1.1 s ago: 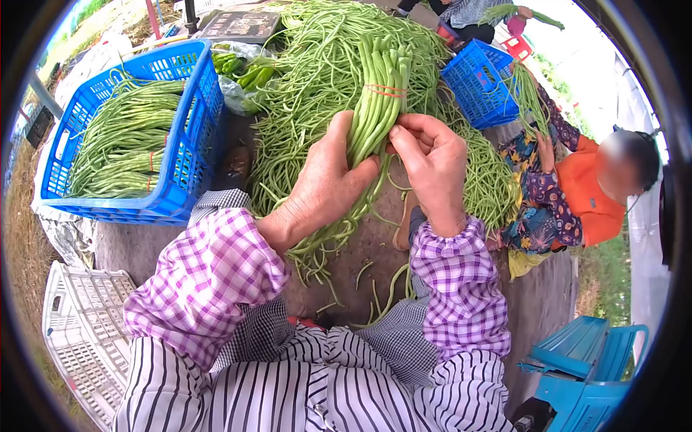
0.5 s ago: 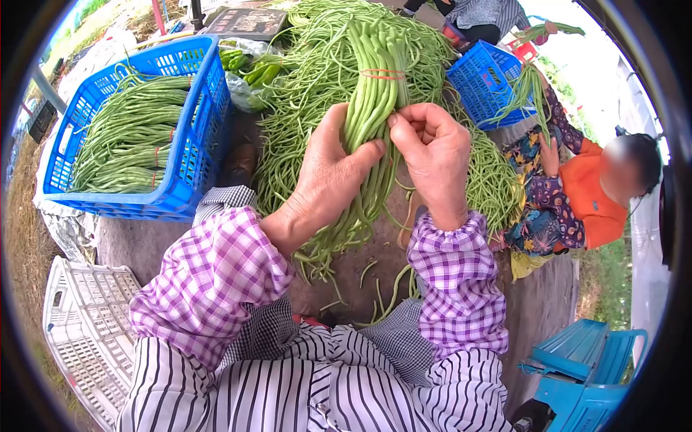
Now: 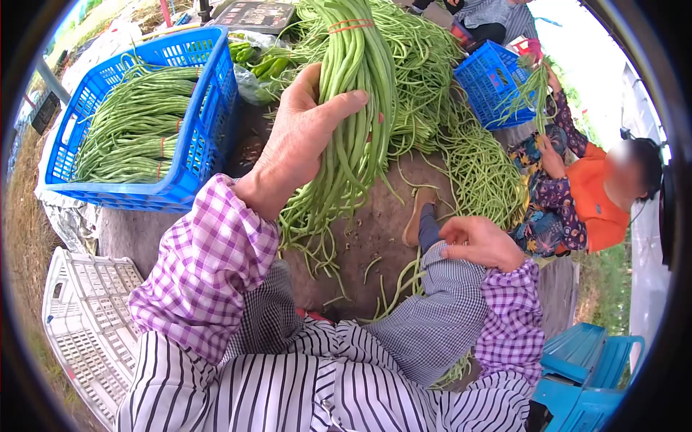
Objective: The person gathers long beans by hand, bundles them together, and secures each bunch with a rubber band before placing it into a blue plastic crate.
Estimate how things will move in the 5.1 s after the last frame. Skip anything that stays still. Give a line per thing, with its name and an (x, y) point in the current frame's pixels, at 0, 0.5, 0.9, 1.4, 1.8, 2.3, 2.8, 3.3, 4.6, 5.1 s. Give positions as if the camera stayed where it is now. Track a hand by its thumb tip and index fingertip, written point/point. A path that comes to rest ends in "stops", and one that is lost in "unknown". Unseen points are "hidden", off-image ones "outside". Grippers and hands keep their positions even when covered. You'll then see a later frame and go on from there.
bundle of long beans with red rubber band: (351, 113) (386, 129) (376, 128) (349, 131) (331, 111) (366, 129) (353, 120) (344, 119) (399, 147) (459, 183)
single long green bean: hidden hidden (418, 160) (384, 171) (576, 216) hidden hidden hidden hidden hidden
left hand: (364, 95)/(361, 70) (397, 124)/(392, 93) (390, 127)/(381, 104) (340, 85)/(342, 81) (319, 70)/(323, 59) (360, 95)/(365, 84) (347, 85)/(351, 72) (339, 80)/(340, 70) (400, 167)/(407, 115) (381, 135)/(379, 127)
right hand: (447, 241)/(450, 232) (396, 147)/(397, 143) (415, 121)/(409, 128) (392, 157)/(398, 165) (570, 229)/(571, 232) (417, 210)/(410, 213) (373, 188)/(367, 196) (377, 190)/(374, 187) (434, 102)/(433, 91) (530, 144)/(503, 120)

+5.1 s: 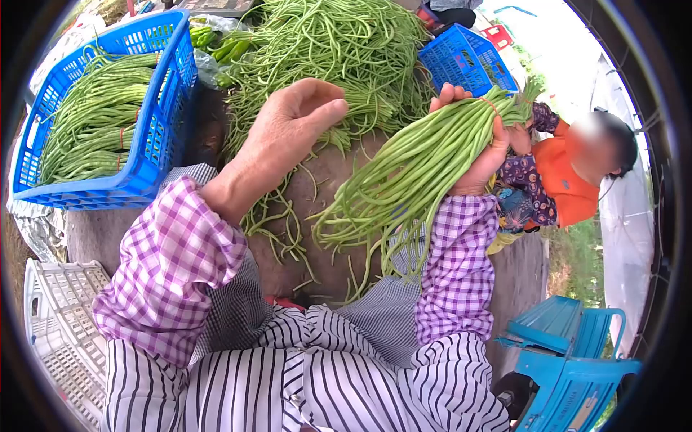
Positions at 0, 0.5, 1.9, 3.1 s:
bundle of long beans with red rubber band: (427, 157) (406, 159) (425, 155) hidden
left hand: (344, 106)/(342, 99) (381, 179)/(373, 157) (404, 201)/(388, 92) unknown
right hand: (500, 117)/(473, 93) (503, 110)/(474, 85) (502, 121)/(480, 100) (446, 116)/(436, 113)

